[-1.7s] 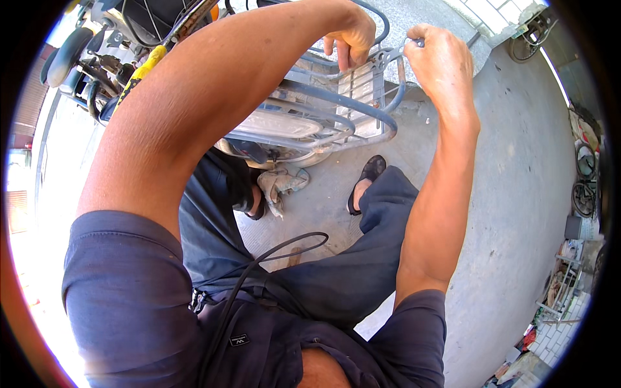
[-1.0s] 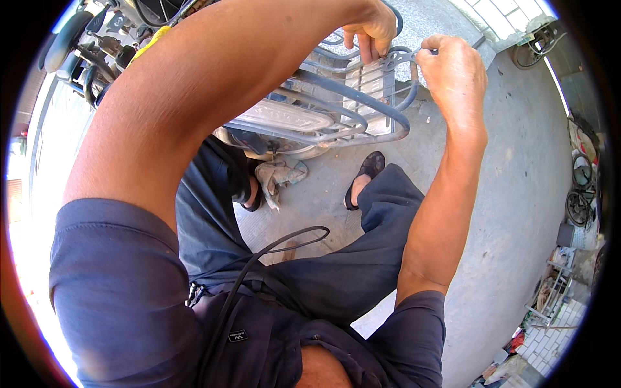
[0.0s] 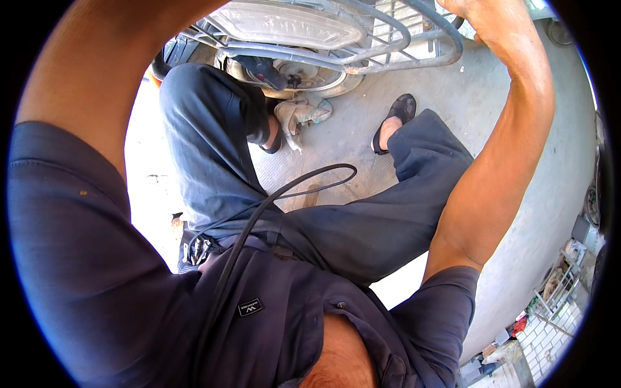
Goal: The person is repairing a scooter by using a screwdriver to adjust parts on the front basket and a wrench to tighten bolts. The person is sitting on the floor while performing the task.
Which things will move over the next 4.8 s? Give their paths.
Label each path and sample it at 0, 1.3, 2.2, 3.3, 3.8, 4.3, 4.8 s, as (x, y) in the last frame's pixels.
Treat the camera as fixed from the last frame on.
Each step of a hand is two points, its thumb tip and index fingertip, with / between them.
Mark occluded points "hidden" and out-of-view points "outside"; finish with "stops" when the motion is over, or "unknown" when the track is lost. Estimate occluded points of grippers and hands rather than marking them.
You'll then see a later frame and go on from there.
left hand: outside outside/(409, 3) outside/(413, 1) outside outside outside outside/(422, 3)
right hand: (457, 6)/(474, 10) outside outside outside outside outside outside

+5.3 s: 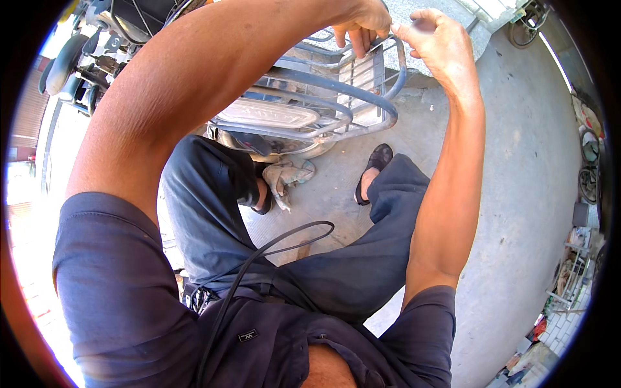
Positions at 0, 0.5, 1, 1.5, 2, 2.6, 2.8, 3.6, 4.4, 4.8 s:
flat metal multi-hole wrench: (404, 29) (398, 43) (392, 37) (390, 39) (389, 41) (390, 41) (387, 45) (402, 30) (389, 47) (380, 30)
right hand: (392, 26)/(411, 13) (389, 47)/(405, 29) (395, 40)/(410, 25) (398, 36)/(412, 19) (385, 45)/(399, 22) (381, 44)/(397, 21) (378, 51)/(393, 25) (395, 32)/(411, 7) (394, 56)/(405, 24) (380, 35)/(388, 6)

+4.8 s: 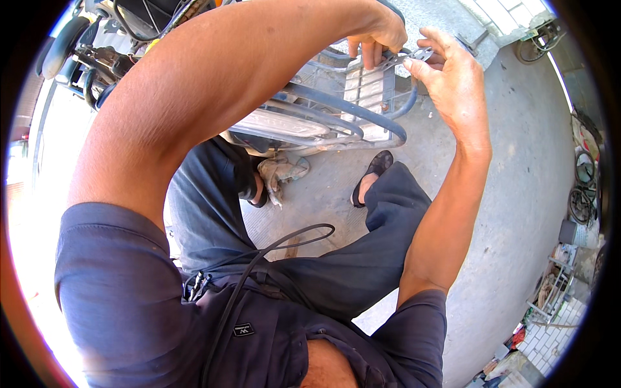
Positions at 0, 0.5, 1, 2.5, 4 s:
flat metal multi-hole wrench: (409, 55) (413, 78) (426, 69) (425, 55) hidden
left hand: (382, 60)/(373, 72) (406, 70)/(396, 78) (403, 69)/(389, 79) (403, 66)/(392, 69) (409, 72)/(398, 78)
right hand: (410, 62)/(422, 34) (411, 86)/(423, 60) (426, 72)/(440, 51) (426, 58)/(445, 41) (427, 58)/(434, 47)

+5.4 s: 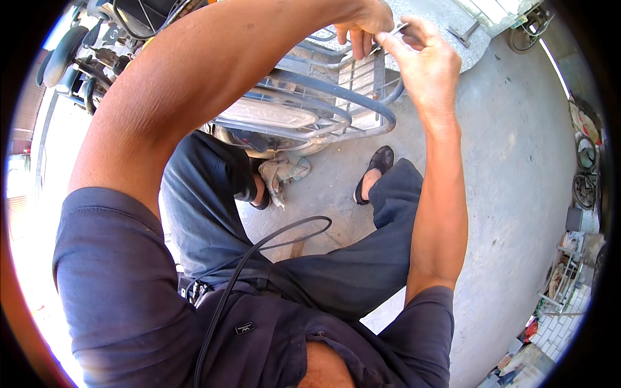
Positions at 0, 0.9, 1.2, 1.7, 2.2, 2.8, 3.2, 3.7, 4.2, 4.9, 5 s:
flat metal multi-hole wrench: (390, 35) (436, 28) (402, 32) (409, 46) (400, 58) (408, 66) (401, 62) (422, 78) (411, 72) stops
left hand: (369, 39)/(363, 45) (359, 23)/(351, 29) (346, 33)/(343, 41) (363, 87)/(356, 84) (363, 91)/(369, 89) (365, 101)/(361, 97) (363, 103)/(359, 98) (369, 105)/(361, 101) (391, 82)/(386, 67) (348, 157)/(359, 136) (354, 160)/(365, 142)
right hand: (382, 38)/(404, 21) (434, 12)/(435, 9) (428, 19)/(418, 16) (416, 37)/(409, 27) (395, 52)/(392, 47) (405, 67)/(403, 54) (402, 71)/(400, 54) (414, 92)/(411, 75) (414, 72)/(417, 61) (414, 69)/(414, 52) (415, 69)/(414, 52)

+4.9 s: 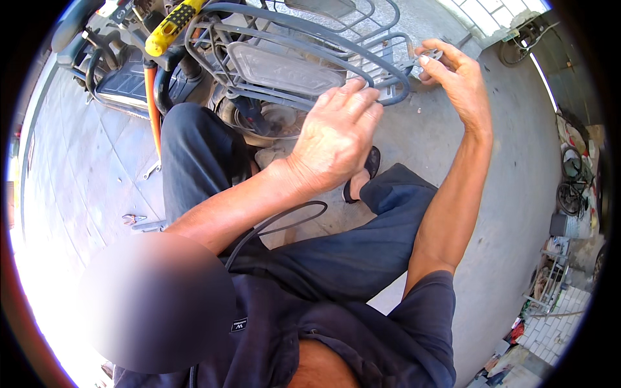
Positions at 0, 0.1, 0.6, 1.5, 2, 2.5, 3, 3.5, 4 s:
left hand: (365, 126)/(377, 106) (370, 129)/(382, 111) (380, 34)/(372, 38) (385, 58)/(381, 65) (389, 62)/(386, 70) (386, 66)/(379, 70) (402, 68)/(389, 71) (384, 68)/(385, 74) (382, 68)/(388, 75)
right hand: (423, 57)/(420, 45) (423, 57)/(420, 45) (424, 57)/(422, 41) (416, 66)/(419, 47) (419, 53)/(422, 37) (411, 71)/(418, 55) (414, 60)/(431, 44) (413, 63)/(420, 47) (420, 67)/(425, 49)

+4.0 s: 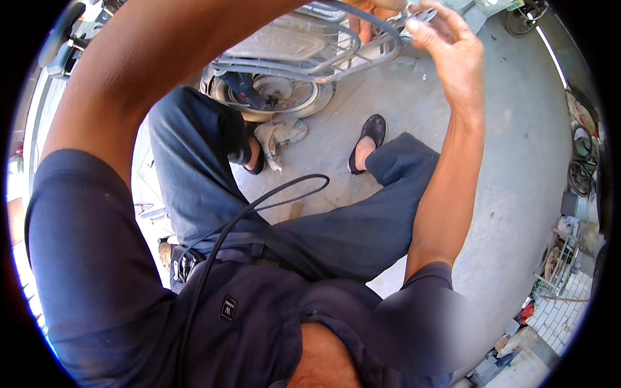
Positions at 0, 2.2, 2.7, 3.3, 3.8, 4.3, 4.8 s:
right hand: (413, 22)/(418, 4) (418, 32)/(421, 7) (423, 6)/outside (419, 16)/(424, 3) (419, 16)/(422, 3) (417, 19)/(421, 7) (415, 8)/(420, 1)

